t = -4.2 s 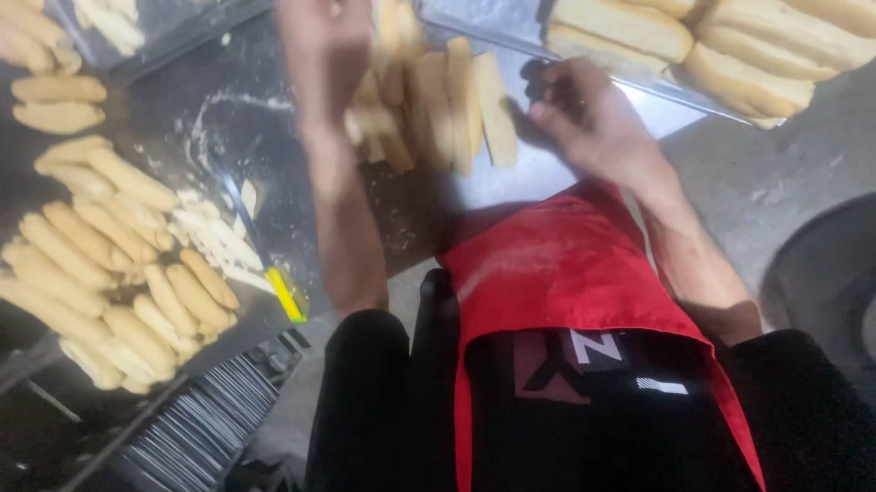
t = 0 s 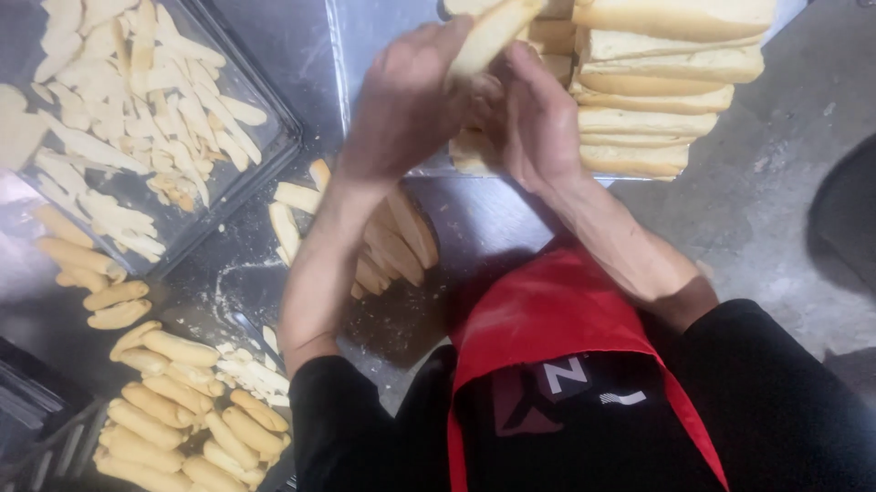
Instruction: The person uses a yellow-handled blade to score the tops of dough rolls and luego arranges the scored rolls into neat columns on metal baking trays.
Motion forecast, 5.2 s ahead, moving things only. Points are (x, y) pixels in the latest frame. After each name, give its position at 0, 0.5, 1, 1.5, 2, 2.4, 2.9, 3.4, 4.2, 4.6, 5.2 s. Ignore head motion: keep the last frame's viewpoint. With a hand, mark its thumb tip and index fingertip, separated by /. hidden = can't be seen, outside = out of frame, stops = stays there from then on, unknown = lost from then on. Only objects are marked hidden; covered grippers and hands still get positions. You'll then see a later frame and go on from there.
trimmed bread slices: hidden hidden hidden (282, 199) (276, 209) (286, 212) (275, 245) (285, 224) (269, 206) (307, 169) (392, 87)
pair of bread slices: hidden hidden hidden (412, 177) (404, 187) (424, 183) (397, 198) (404, 195) (432, 220) (438, 223) (441, 214)
right hand: (514, 59)/(479, 62) (523, 132)/(487, 120) (465, 181)/(459, 166) (404, 211)/(397, 172) (399, 203)/(379, 174) (425, 209)/(412, 173) (376, 237)/(385, 198) (403, 226)/(392, 188) (440, 250)/(423, 211) (442, 255)/(434, 215) (450, 244)/(448, 202)

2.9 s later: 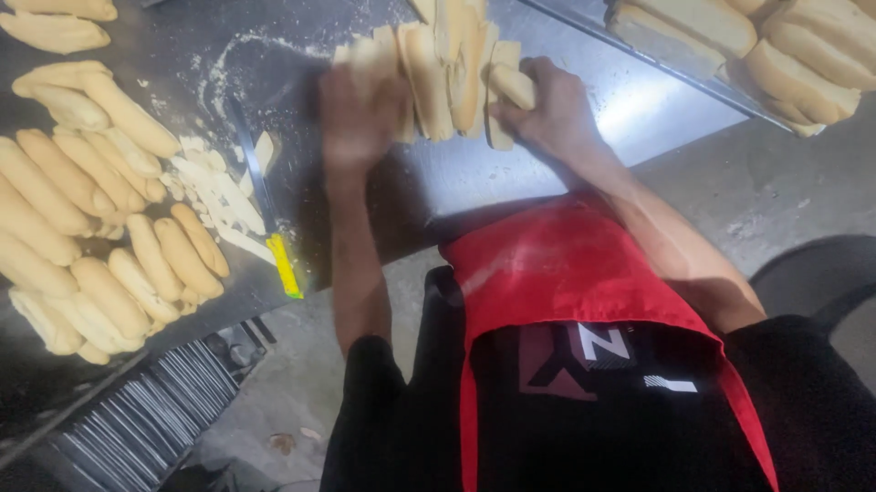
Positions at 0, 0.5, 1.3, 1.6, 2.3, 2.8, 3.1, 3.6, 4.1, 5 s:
trimmed bread slices: (364, 68) (399, 47) outside outside outside outside hidden hidden hidden hidden
pair of bread slices: (509, 90) (518, 91) (538, 130) (567, 131) (578, 121) (602, 92) (637, 55) (667, 61) (664, 25) (674, 10)
left hand: (388, 84)/(368, 72) (398, 80)/(388, 58) (459, 35)/outside unknown
right hand: (499, 112)/(524, 74) (528, 115)/(546, 65) (560, 157)/(564, 107) (591, 155)/(600, 108) (609, 145)/(621, 101) (614, 126)/(628, 85) (647, 80)/(685, 30) (662, 87)/(724, 33) (674, 52)/outside outside

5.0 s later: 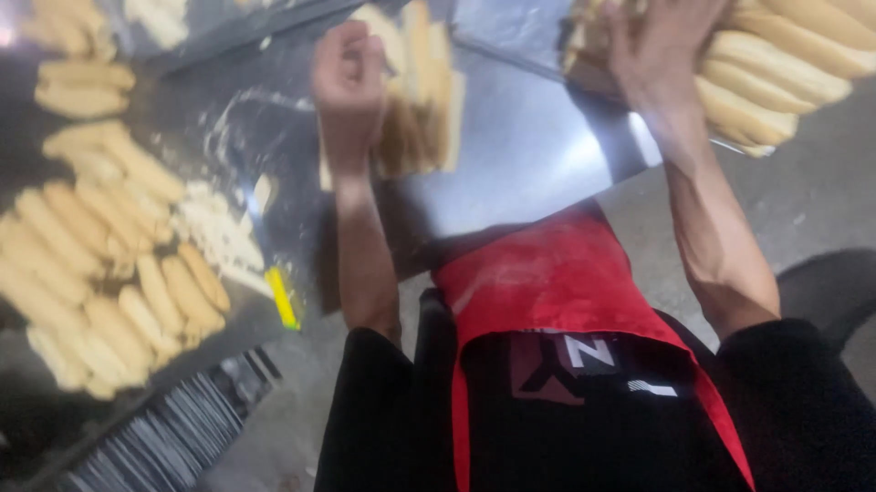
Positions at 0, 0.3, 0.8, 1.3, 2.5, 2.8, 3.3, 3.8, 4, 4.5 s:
flat pale bread slice: (327, 161) (304, 143) (273, 116) (595, 15) (523, 101) (489, 123) (533, 80) (690, 18) (683, 14) hidden
pair of crusty bread slices: (445, 120) (422, 122) (473, 94) (591, 137) (581, 70) (597, 38) (613, 41) (652, 57) hidden hidden
left hand: (378, 51)/(364, 37) (336, 165)/(311, 153) (321, 140)/(325, 124) (573, 40)/outside (494, 153)/(502, 120) (463, 163)/(468, 107) (502, 113)/(499, 64) (603, 37)/(650, 0) (598, 36)/outside (359, 140)/(330, 128)
right hand: (609, 12)/outside (419, 132)/(441, 83) (481, 112)/(460, 69) (591, 140)/(578, 113) (575, 101)/(593, 48) (609, 84)/(614, 12) (626, 78)/(646, 23) (639, 113)/(657, 79) (642, 80)/(667, 31) (548, 83)/(578, 14)

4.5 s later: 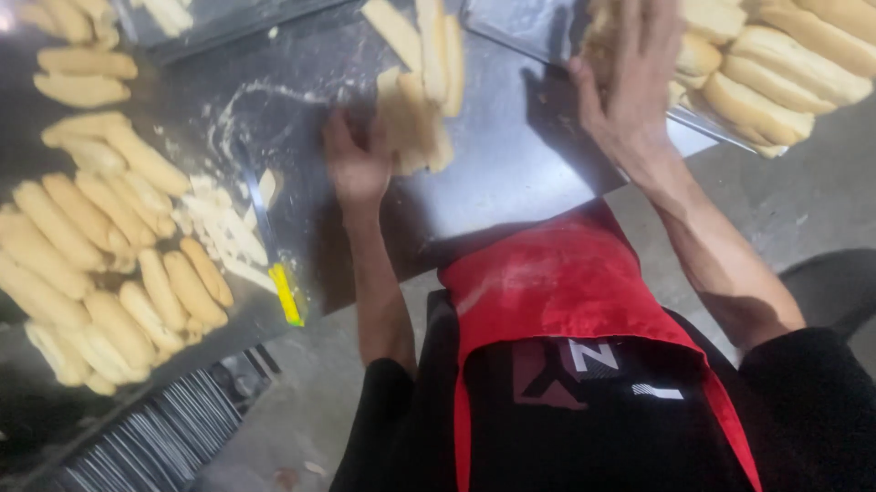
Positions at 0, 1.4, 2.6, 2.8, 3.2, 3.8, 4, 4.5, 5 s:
golden bread slice: (427, 126) (558, 141) (653, 49) (666, 36) hidden hidden hidden hidden hidden
stacked bread slices: hidden hidden (460, 133) (460, 133) (441, 131) (448, 71) (410, 66) (412, 59) outside
pair of bread slices: hidden hidden (503, 85) (503, 85) (460, 76) (493, 125) (537, 102) (533, 127) (544, 136)
left hand: (378, 123)/(349, 109) (688, 1)/(676, 0) unknown
right hand: (578, 74)/(617, 2) (580, 147)/(561, 129) unknown

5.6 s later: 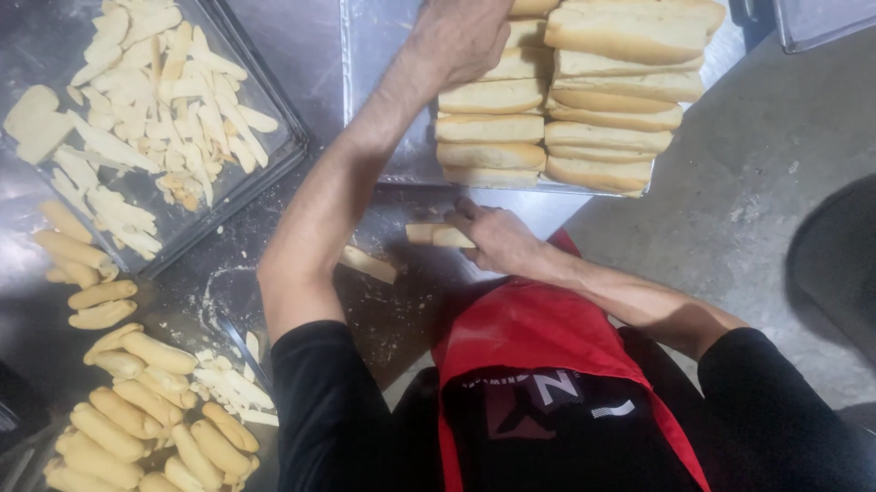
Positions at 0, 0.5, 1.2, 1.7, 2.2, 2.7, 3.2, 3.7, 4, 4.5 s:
stacked bread slices: (520, 7) (472, 31) hidden hidden hidden hidden hidden hidden hidden hidden
pair of bread slices: (441, 235) (432, 216) (481, 150) (496, 124) (516, 106) hidden hidden hidden hidden hidden
thin bread slice: (364, 262) (364, 262) (364, 262) (364, 262) (364, 262) (364, 262) (384, 157) (535, 63) (536, 66) hidden
left hand: (497, 18)/(498, 6) (389, 162)/(388, 137) (441, 29)/(446, 36) (494, 153)/(473, 97) (478, 127)/(485, 89) (366, 207)/(367, 177) (381, 180)/(377, 152) (514, 48)/(504, 57) (503, 36)/(493, 42) (442, 155)/(433, 144)
right hand: (470, 252)/(449, 215) (454, 238)/(443, 194) (460, 168)/(472, 114) (511, 127)/(504, 107) (511, 217)/(494, 202) (515, 136)/(509, 102) (514, 183)/(503, 171) (556, 177)/(548, 164) (560, 175)/(551, 164) (512, 140)/(515, 69)

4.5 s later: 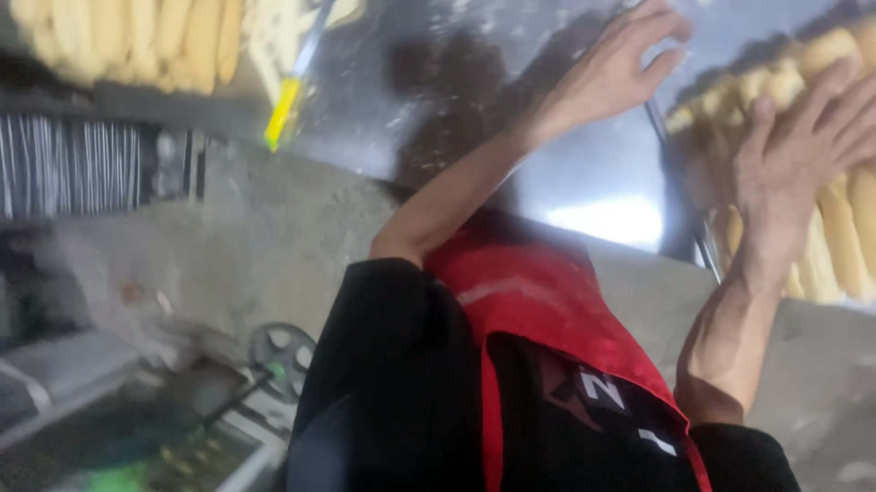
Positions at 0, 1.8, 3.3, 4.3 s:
yellow-handled knife: (307, 49) (348, 127) (331, 70) (422, 60)
pair of whole golden rolls: hidden outside (527, 47) (531, 55)
left hand: (668, 55)/(672, 35) (388, 175)/(380, 160) (377, 168)/(385, 164) (431, 160)/(430, 135)
right hand: (751, 120)/(848, 75) outside (552, 60)/(567, 34) (494, 88)/(530, 5)

